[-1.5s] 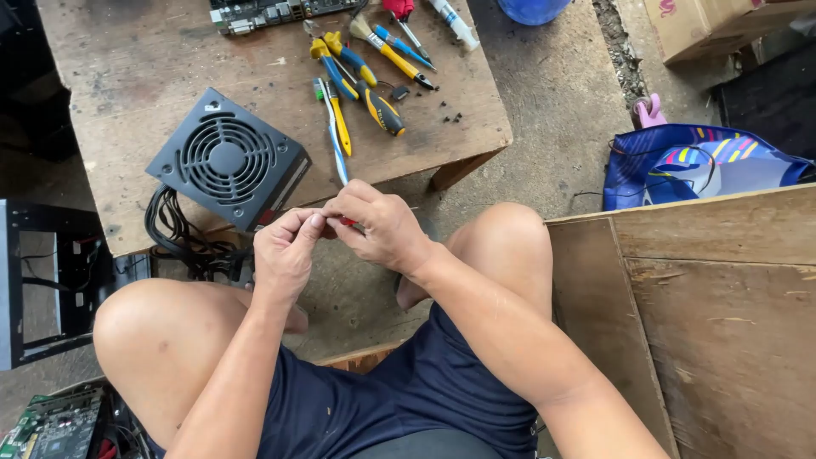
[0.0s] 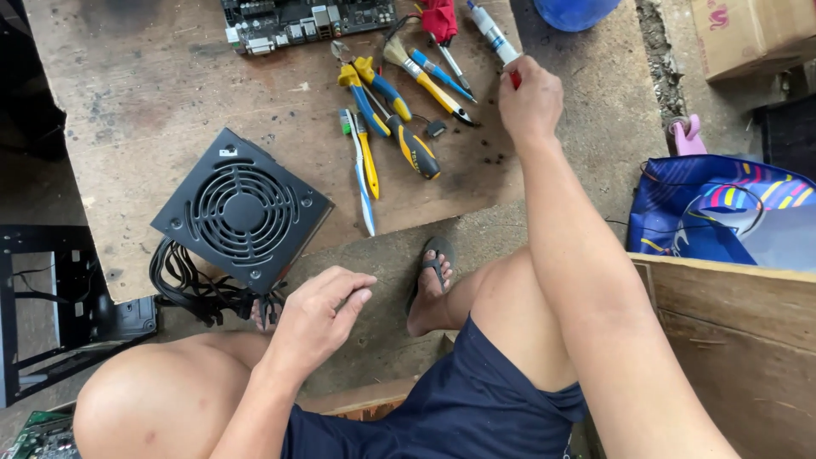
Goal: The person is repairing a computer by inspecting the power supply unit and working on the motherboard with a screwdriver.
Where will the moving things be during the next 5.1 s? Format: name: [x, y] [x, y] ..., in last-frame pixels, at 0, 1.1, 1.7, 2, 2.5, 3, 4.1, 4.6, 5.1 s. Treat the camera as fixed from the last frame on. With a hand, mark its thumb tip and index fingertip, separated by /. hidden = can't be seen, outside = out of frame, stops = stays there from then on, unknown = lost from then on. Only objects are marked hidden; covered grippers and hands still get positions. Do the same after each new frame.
red-handled screwdriver: [514, 79] [362, 255] [325, 247] [319, 256] [332, 257] [341, 245] [302, 165] [295, 171] [312, 192]
left hand: [366, 292]/[373, 280] [324, 255]/[336, 248] [292, 256]/[301, 250] [269, 242]/[283, 234] [267, 239]/[280, 230] [267, 240]/[278, 232] [295, 199]/[313, 185] [304, 201]/[318, 184] [344, 234]/[314, 187]
right hand: [509, 76]/[508, 73] [321, 261]/[319, 256] [321, 256]/[295, 256] [330, 270]/[334, 235] [356, 265]/[360, 233] [363, 250]/[366, 220] [297, 167]/[289, 133] [288, 171]/[282, 142] [291, 159]/[327, 143]

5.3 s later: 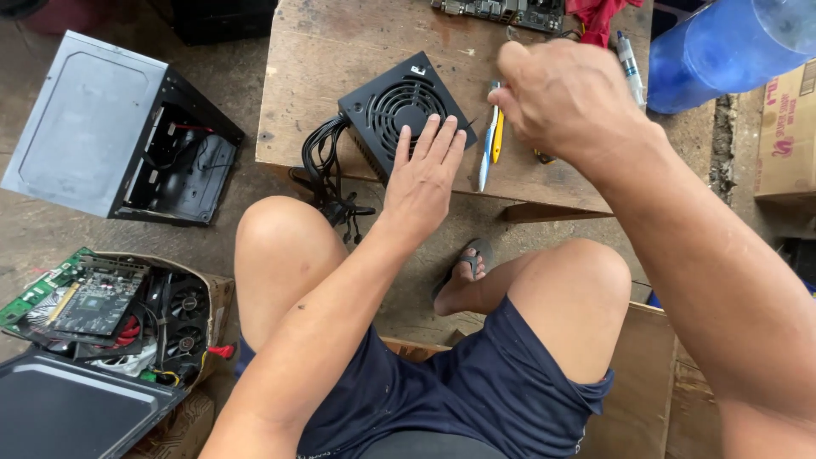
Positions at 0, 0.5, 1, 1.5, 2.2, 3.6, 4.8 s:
red-handled screwdriver: [485, 111] [486, 109] [487, 107] [501, 97] [500, 96] [490, 107] [546, 120]
left hand: [436, 171]/[462, 133] [434, 166]/[388, 88] [404, 140]/[359, 81] [398, 136]/[331, 87] [394, 135]/[335, 95] [348, 97]/[347, 115] [353, 98]/[346, 113]
right hand: [491, 91]/[525, 84] [500, 83]/[525, 68] [507, 83]/[525, 79] [512, 81]/[532, 76] [509, 84]/[525, 73] [493, 73]/[529, 75] [556, 136]/[542, 133]

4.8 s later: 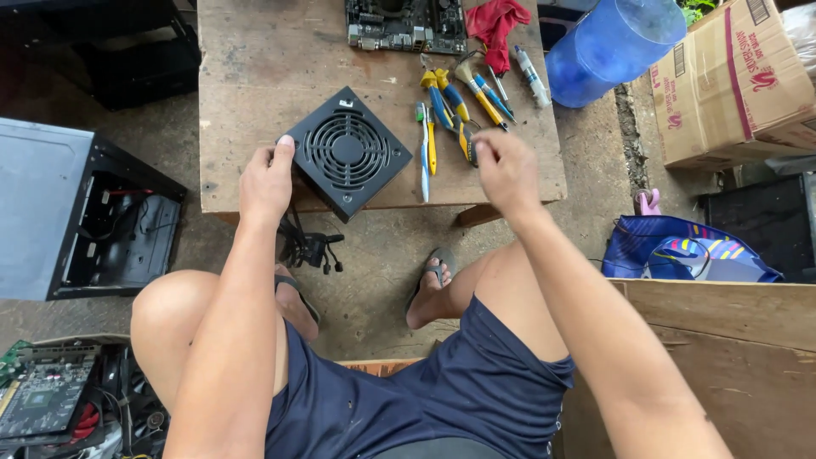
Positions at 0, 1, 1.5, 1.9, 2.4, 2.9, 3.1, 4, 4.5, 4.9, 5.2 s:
black power supply unit with cables: [347, 152] [333, 166] [339, 166] [343, 144] [341, 150] [342, 149] [346, 151] [342, 166] [336, 170] stops
red-handled screwdriver: [469, 131] [461, 176] stops
red cloth: [497, 26] [493, 13] [492, 42] [574, 64] [407, 313] [339, 254] [283, 249] [348, 262] [416, 271] [506, 258] [397, 303]
left hand: [289, 138]/[286, 153] [274, 149]/[267, 175] [282, 151]/[271, 166] [278, 160]/[268, 153] [278, 232]/[296, 227] [318, 269]/[326, 260] [270, 238]/[276, 227] [302, 249]/[339, 240] [334, 248]/[340, 253] [314, 243]/[335, 240] [306, 239]/[332, 233]
right hand: [480, 144]/[468, 143] [487, 33]/[492, 18] [487, 23]/[487, 29] [506, 138]/[497, 137] [400, 291]/[392, 275] [267, 230]/[285, 220] [269, 230]/[286, 232] [353, 257]/[351, 244] [445, 249]/[436, 248] [550, 223]/[538, 219] [385, 271]/[366, 258]

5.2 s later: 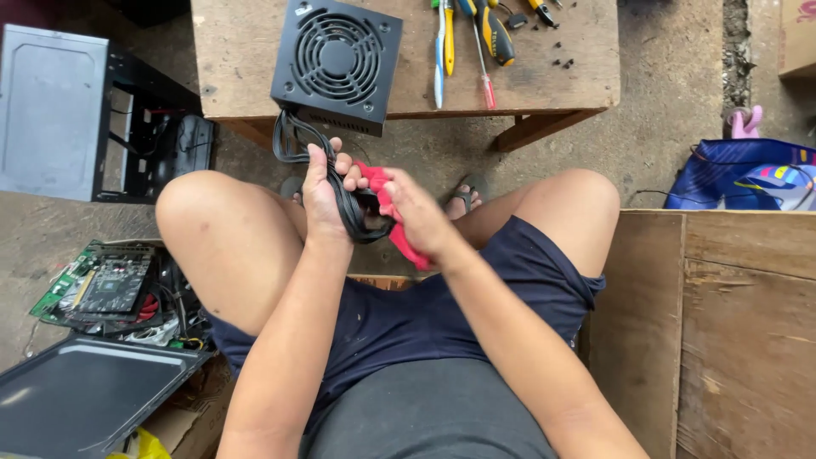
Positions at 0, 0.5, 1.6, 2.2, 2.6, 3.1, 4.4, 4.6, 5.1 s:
black power supply unit with cables: [337, 61] [334, 55] [311, 56] [322, 72] [340, 74] [337, 69] [328, 66] stops
red cloth: [390, 210] [448, 190] [305, 120] [367, 178] [349, 164] [370, 160] [572, 71] outside outside
left hand: [310, 147]/[338, 142] [288, 129]/[308, 118] [322, 166]/[310, 150] [286, 157]/[320, 140] [317, 150]/[323, 144] [296, 140]/[328, 129] [281, 142]/[309, 139] [283, 143]/[311, 144] [304, 141]/[307, 154]
right hand: [387, 181]/[369, 168] [464, 158]/[448, 173] [278, 123]/[258, 112] [344, 194]/[352, 187] [320, 187]/[328, 185] [363, 199]/[345, 175] [605, 37]/[598, 35] outside [550, 119]/[556, 112]

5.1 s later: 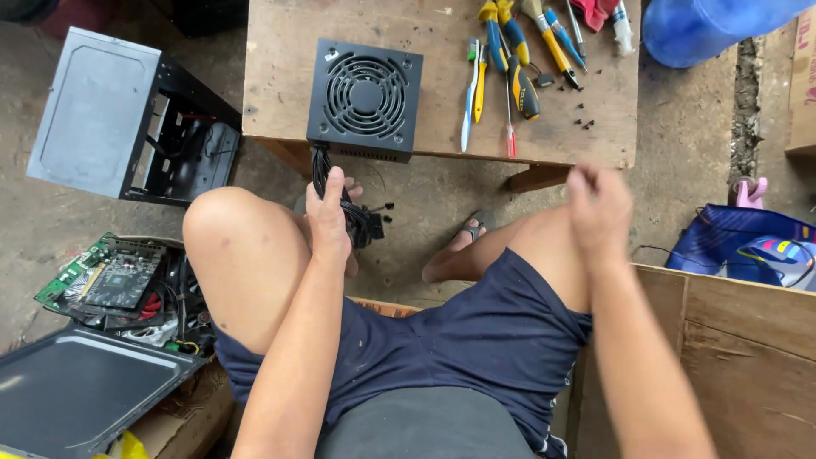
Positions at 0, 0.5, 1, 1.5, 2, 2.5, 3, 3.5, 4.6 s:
black power supply unit with cables: [365, 99] [361, 102] [336, 48] [330, 60] [144, 41] [82, 106] [74, 97] stops
left hand: [336, 165]/[335, 177] [320, 164]/[324, 159] [294, 112]/[297, 96] [281, 100]/[286, 106] [110, 119]/[145, 114] [82, 174]/[97, 161] [102, 158]/[123, 158] [165, 122]/[136, 112] outside
right hand: [570, 172]/[576, 166] [610, 242]/[612, 239] [602, 238]/[603, 234] [605, 229]/[601, 229] [594, 220]/[593, 220] [607, 213]/[609, 210] [594, 215]/[596, 215] [538, 203]/[543, 206] [539, 167]/[537, 173]

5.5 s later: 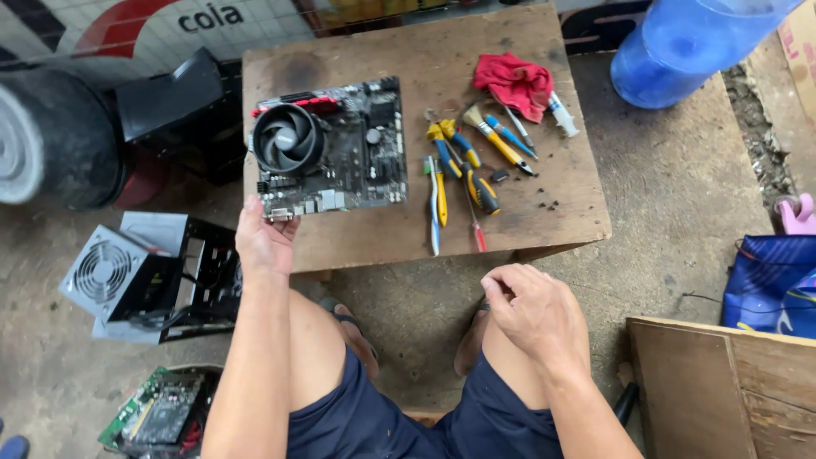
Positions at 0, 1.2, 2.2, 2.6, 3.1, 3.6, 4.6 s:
red-handled screwdriver: [477, 229] [477, 229] [477, 229] [477, 229] [477, 229] [477, 229] [469, 201]
motherboard with CPU fan and red RAM: [329, 148] [331, 239] [350, 219] [345, 218] [351, 228] [355, 227] [355, 239]
left hand: [251, 195]/[259, 201] [228, 215]/[264, 213] [328, 243]/[321, 226] [329, 242]/[321, 225] [319, 240]/[298, 229] [328, 236]/[304, 226] [330, 255]/[302, 236]
right hand: [486, 278]/[489, 284] [409, 254]/[402, 243] [384, 280]/[387, 260] [380, 288]/[384, 266] [404, 262]/[404, 251] [408, 268]/[431, 243] [414, 235]/[417, 228]

